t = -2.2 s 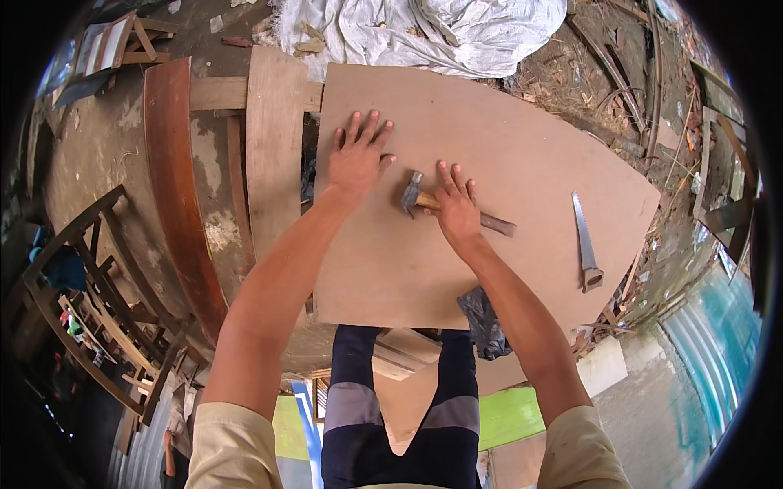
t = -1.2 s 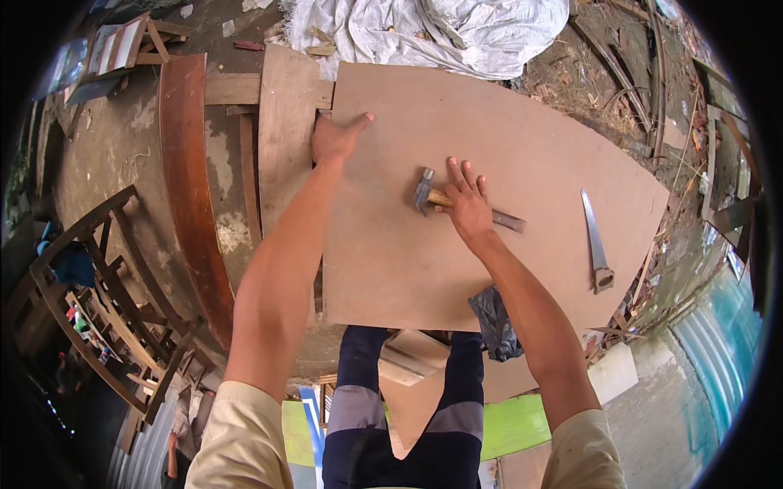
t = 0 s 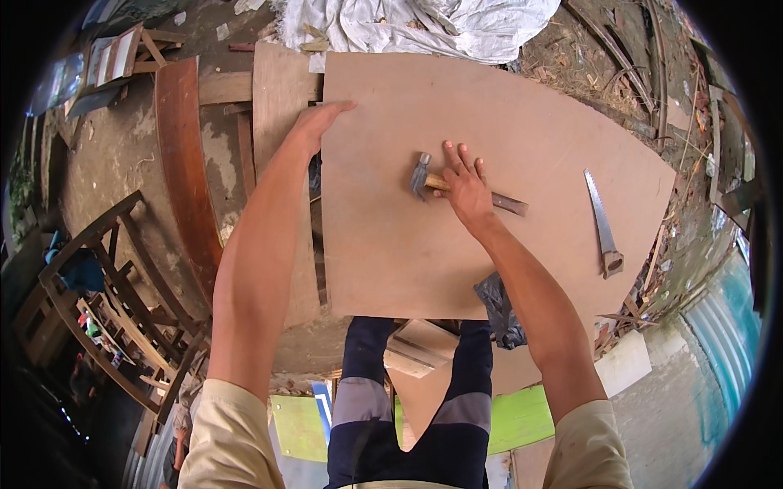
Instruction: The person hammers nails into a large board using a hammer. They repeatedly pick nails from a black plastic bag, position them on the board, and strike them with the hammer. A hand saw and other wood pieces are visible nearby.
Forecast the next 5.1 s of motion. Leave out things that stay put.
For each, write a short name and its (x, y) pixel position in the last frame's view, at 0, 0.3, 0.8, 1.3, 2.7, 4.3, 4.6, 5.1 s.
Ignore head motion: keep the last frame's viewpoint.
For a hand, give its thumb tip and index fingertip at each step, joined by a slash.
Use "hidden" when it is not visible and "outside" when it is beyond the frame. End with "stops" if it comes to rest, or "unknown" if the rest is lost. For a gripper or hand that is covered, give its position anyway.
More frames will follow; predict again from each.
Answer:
claw hammer with wooden handle: (458, 190) (459, 189) (458, 191) (459, 190) (546, 290) (553, 264) (559, 275) (548, 307)
black plastic bag of nails: (499, 312) (499, 312) (499, 312) (499, 312) (499, 312) (499, 312) (499, 312) (511, 290)
left hand: (359, 105)/(347, 111) (356, 105)/(342, 109) (377, 115)/(340, 96) (416, 137)/(415, 106) (482, 231)/(452, 195) (482, 222)/(469, 184) (475, 200)/(460, 166) (464, 254)/(456, 229)

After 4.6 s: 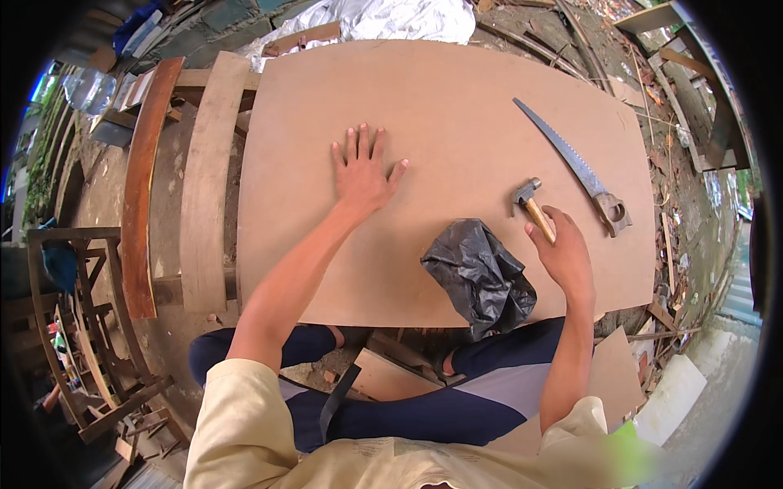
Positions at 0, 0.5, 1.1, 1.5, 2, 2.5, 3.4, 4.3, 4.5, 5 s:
claw hammer with wooden handle: (542, 221) (463, 285) stops
black plastic bag of nails: (480, 276) (482, 260) (476, 240) (476, 240) (487, 248) (475, 264) (469, 275) stops
small bunch of nails: hidden hidden hidden hidden hidden hidden (503, 235) (484, 246) (398, 243) (359, 200)
left hand: (404, 163)/(379, 129) (410, 239)/(389, 199) (425, 296)/(405, 250) (414, 272)/(389, 229) (377, 233)/(354, 199) (380, 254)/(354, 218) (368, 260)/(351, 216) (369, 235)/(357, 200) (369, 238)/(355, 202) (352, 234)/(353, 202)
right hand: (532, 227)/(547, 209) (532, 276)/(528, 274) (481, 243)/(481, 242) (482, 245)/(482, 246) (491, 250)/(490, 233) (491, 257)/(489, 248) (503, 241)/(503, 237) (478, 254)/(478, 243) (398, 250)/(398, 238) (361, 199)/(365, 169)

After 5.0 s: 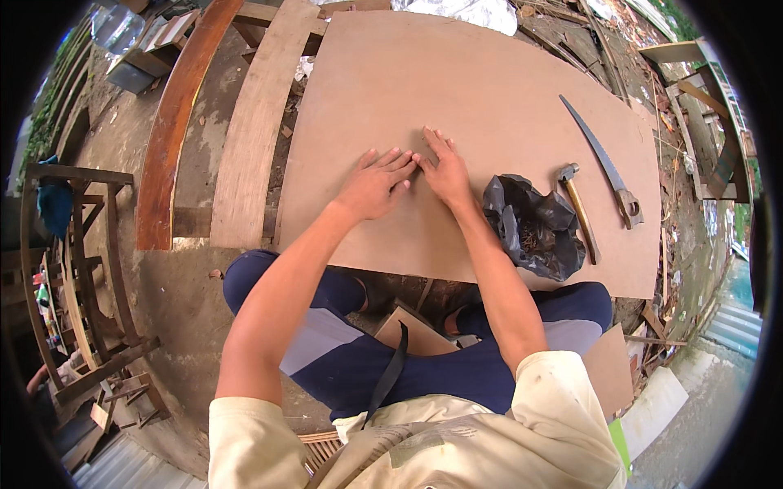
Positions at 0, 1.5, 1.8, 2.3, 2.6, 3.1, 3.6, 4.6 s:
claw hammer with wooden handle: (579, 210) (579, 210) (579, 210) (579, 210) (579, 210) (579, 210) (579, 210) (549, 171)
small bunch of nails: (415, 158) (397, 151) (397, 150) (397, 152) (397, 152) (400, 148) (393, 152) (393, 155)
left hand: (406, 188)/(410, 158) (383, 157)/(390, 146) (383, 155)/(390, 146) (384, 157)/(390, 148) (384, 156)/(389, 147) (397, 156)/(398, 146) stops
right hand: (417, 157)/(424, 129) (405, 146)/(404, 141) (409, 148)/(405, 142) (412, 151)/(406, 146) (412, 153)/(407, 146) (407, 149)/(402, 142) (560, 145)/(561, 130) (539, 158)/(532, 152)

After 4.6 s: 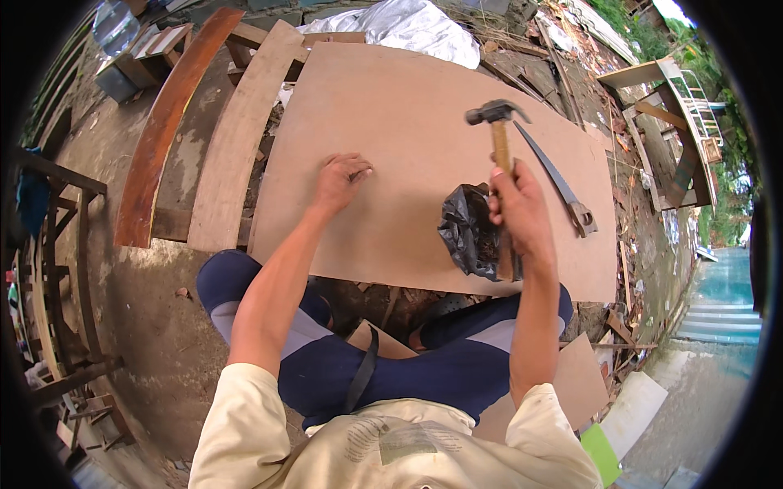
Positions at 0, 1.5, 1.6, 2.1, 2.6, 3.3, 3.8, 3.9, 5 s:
claw hammer with wooden handle: (504, 177) (404, 179) (397, 191) (404, 186) (411, 195) (409, 197) (410, 193) (411, 193) (402, 193)
right hand: (495, 168)/(489, 164) (403, 191)/(411, 175) (399, 197)/(406, 180) stops

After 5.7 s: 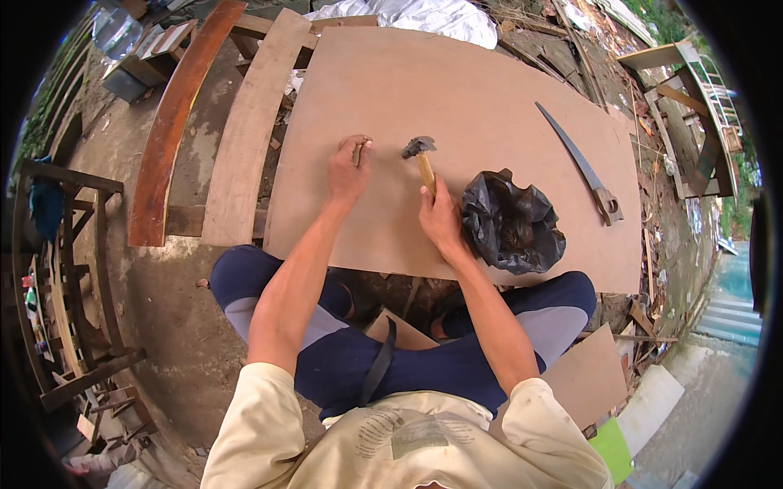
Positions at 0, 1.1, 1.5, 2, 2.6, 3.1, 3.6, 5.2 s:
claw hammer with wooden handle: (429, 181) (397, 155) (394, 189) (393, 183) (403, 166) (420, 186) stops
small bunch of nails: (366, 145) (322, 147) (307, 146) (315, 144) (340, 162) (380, 181) hidden hidden
left hand: (372, 146)/(372, 144) (327, 149)/(323, 147) (311, 148)/(311, 151) (322, 144)/(318, 143) (345, 166)/(342, 165) (388, 183)/(382, 179) (431, 199)/(429, 195) (429, 217)/(430, 213)
right hand: (424, 187)/(429, 178) (394, 167)/(402, 153) (399, 195)/(396, 172) (397, 184)/(394, 157) (393, 172)/(407, 161) (419, 205)/(427, 196) (586, 213)/(568, 225) (417, 309)/(419, 303)

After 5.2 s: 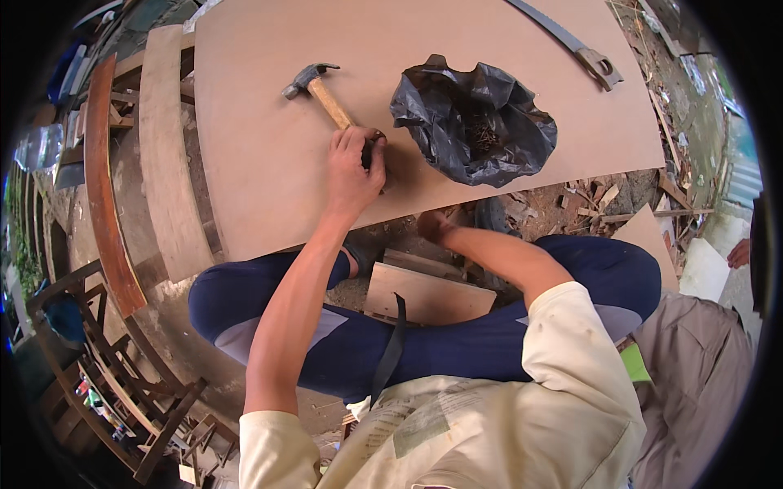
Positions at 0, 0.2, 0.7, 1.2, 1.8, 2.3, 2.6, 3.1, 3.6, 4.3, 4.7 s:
thin wooden strip: hidden hidden (502, 230) (377, 240) (373, 254) (341, 268) (339, 266) (343, 263) (339, 265) (336, 260) (337, 252)
left hand: (378, 143)/(375, 138) (383, 128)/(378, 124) (334, 103)/(335, 103) (220, 133)/(223, 131) (231, 164)/(230, 163) (236, 180)/(236, 181) (247, 193)/(245, 193) (251, 193)/(250, 192) (240, 192)/(240, 192) (244, 186)/(244, 185) (245, 184)/(245, 183)
right hand: (429, 233)/(429, 225) (458, 218)/(456, 213) (452, 237)/(461, 232) (399, 251)/(397, 240) (371, 252)/(372, 245) (334, 254)/(330, 247) (331, 251)/(328, 245) (334, 253)/(334, 249) (333, 255)/(332, 247) (326, 230)/(323, 228) (327, 221)/(327, 223)

